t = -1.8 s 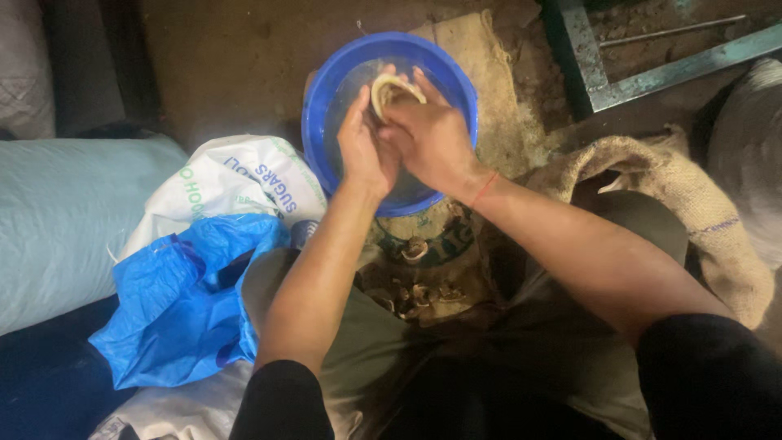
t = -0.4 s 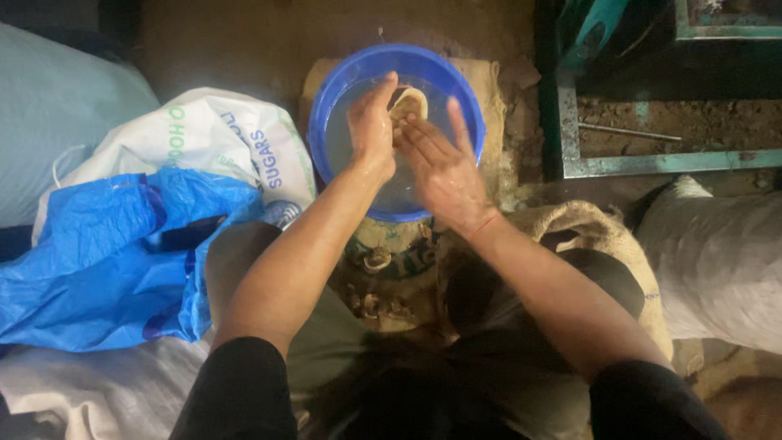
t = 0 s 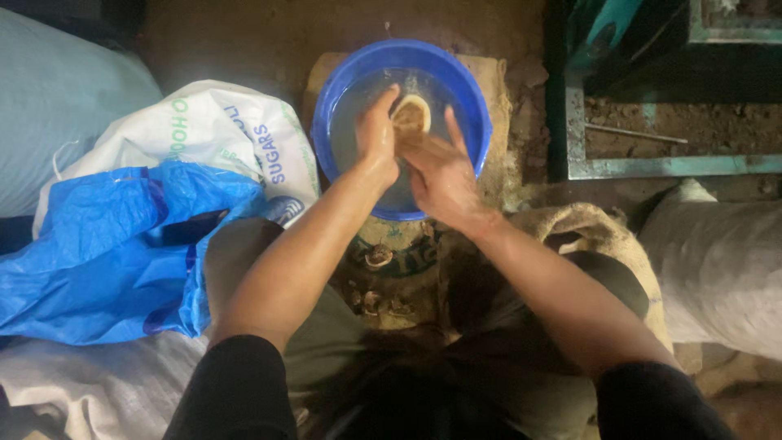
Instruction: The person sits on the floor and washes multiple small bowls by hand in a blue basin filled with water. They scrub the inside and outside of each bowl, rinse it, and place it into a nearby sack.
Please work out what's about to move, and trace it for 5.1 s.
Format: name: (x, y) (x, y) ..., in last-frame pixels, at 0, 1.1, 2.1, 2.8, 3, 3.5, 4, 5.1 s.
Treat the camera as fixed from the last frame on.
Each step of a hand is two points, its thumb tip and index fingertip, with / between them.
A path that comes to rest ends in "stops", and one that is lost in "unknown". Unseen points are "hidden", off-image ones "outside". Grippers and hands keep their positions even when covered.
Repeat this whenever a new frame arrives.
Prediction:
small brown shell bowl with pale rim: (409, 116) (415, 142) (441, 115) (435, 118) (437, 118) (438, 117) (435, 119) (436, 130)
left hand: (391, 87)/(403, 94) (397, 117)/(412, 136) (416, 116)/(419, 89) (428, 112)/(428, 95) (428, 115)/(430, 97) (426, 114)/(431, 92) (428, 114)/(423, 98) (427, 136)/(428, 122)
right hand: (417, 169)/(394, 143) (420, 128)/(416, 129) (418, 147)/(459, 82) (417, 159)/(447, 87) (420, 159)/(448, 87) (419, 157)/(449, 81) (432, 154)/(446, 82) (447, 122)/(440, 101)

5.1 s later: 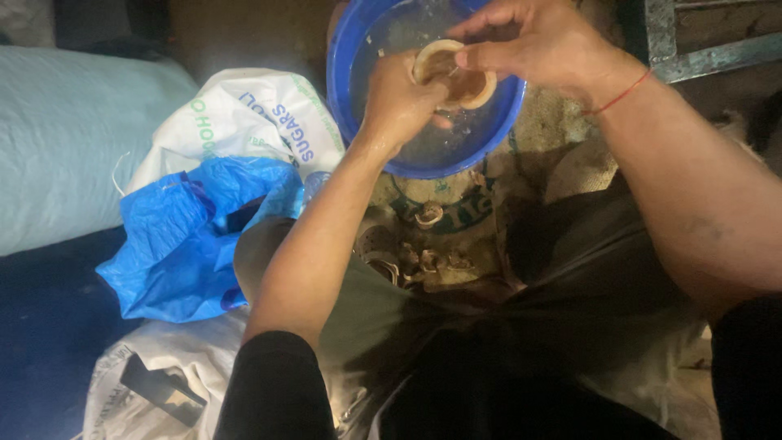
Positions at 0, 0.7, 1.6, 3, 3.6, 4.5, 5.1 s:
small brown shell bowl with pale rim: (456, 76) (453, 68) (455, 68) stops
left hand: (449, 84)/(451, 67) (445, 80)/(452, 67) (443, 79)/(446, 65) (450, 78)/(447, 60) (442, 58)/(443, 65) (444, 68)/(448, 32) (444, 64)/(445, 23)
right hand: (460, 63)/(451, 40) (475, 105)/(443, 30) (476, 101)/(442, 31) (478, 98)/(442, 28) (479, 83)/(466, 22) (474, 70)/(455, 38) (473, 70)/(456, 34)

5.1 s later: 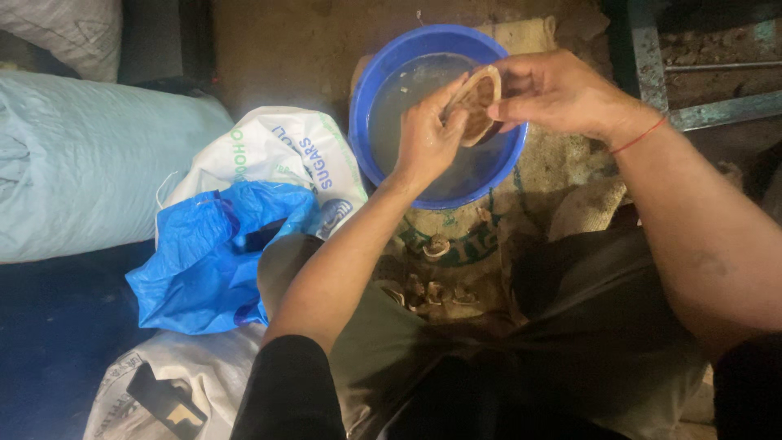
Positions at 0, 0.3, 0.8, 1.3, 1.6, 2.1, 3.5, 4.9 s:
small brown shell bowl with pale rim: (475, 105) (477, 105) (475, 113) (462, 108) (467, 106) (467, 110) (463, 121) (468, 133)
left hand: (463, 106)/(465, 72) (462, 107)/(464, 70) (467, 95)/(466, 90) (458, 93)/(461, 73) (460, 99)/(461, 70) (457, 98)/(459, 74) (453, 117)/(448, 112) (458, 129)/(457, 121)
right hand: (490, 111)/(474, 81) (491, 109)/(476, 80) (491, 105)/(484, 84) (475, 151)/(459, 73) (484, 143)/(458, 72) (461, 155)/(469, 78) (477, 157)/(459, 87) (490, 158)/(465, 99)

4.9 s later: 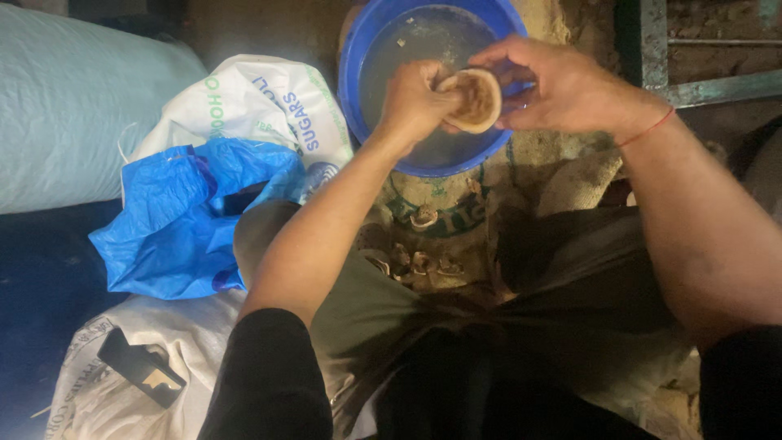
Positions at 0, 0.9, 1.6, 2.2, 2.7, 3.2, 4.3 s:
small brown shell bowl with pale rim: (472, 100) (481, 91) (482, 91) (483, 95) (483, 80) (475, 81) (445, 113)
left hand: (459, 95)/(458, 87) (463, 95)/(460, 81) (471, 98)/(464, 75) (468, 94)/(468, 70) (477, 87)/(473, 61) (461, 71)/(461, 41) (433, 98)/(443, 115)
right hand: (496, 128)/(473, 61) (495, 125)/(472, 58) (494, 129)/(472, 51) (499, 134)/(469, 62) (491, 127)/(482, 44) (471, 135)/(472, 40) (442, 118)/(446, 113)

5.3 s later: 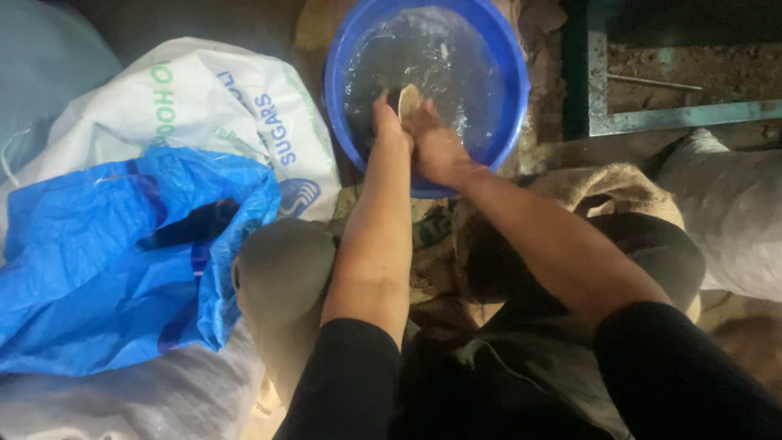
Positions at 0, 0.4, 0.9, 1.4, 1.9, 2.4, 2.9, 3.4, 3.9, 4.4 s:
small brown shell bowl with pale rim: (407, 105) (416, 109) (394, 93) (412, 112) (483, 25) hidden hidden hidden hidden hidden
left hand: (385, 78)/(408, 80) (384, 80)/(411, 84) (365, 85)/(395, 79) (402, 91)/(420, 96) (421, 11)/(417, 20) (308, 17)/(315, 39) (354, 96)/(341, 103) (344, 141)/(331, 136) (342, 138)/(330, 127) (356, 71)/(349, 81)
right hand: (420, 136)/(405, 104) (418, 118)/(410, 108) (419, 128)/(381, 107) (412, 94)/(414, 96) (468, 64)/outside (634, 199)/(618, 177) (563, 132)/(582, 129) (387, 25)/outside (395, 42)/(407, 10) (378, 64)/(375, 35)

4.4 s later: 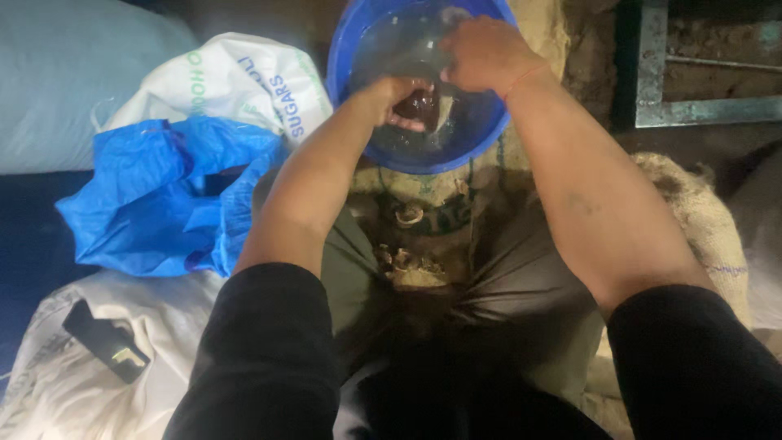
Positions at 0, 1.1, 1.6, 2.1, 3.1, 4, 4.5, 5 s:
small brown shell bowl with pale rim: (422, 103) (460, 102) (445, 97) (426, 72) (445, 88) (448, 101) (460, 118) (455, 124)
left hand: (432, 87)/(427, 97) (461, 83)/(474, 88) (424, 51)/(433, 61) (415, 39)/(423, 47) (422, 45)/(453, 70) (436, 49)/(450, 80) (443, 76)/(457, 99) (451, 131)/(465, 120)
right hand: (443, 81)/(443, 55) (469, 113)/(477, 105) (447, 98)/(440, 97) (434, 86)/(423, 96) (451, 82)/(455, 74) (449, 90)/(461, 95) (469, 114)/(487, 112) (454, 126)/(465, 120)

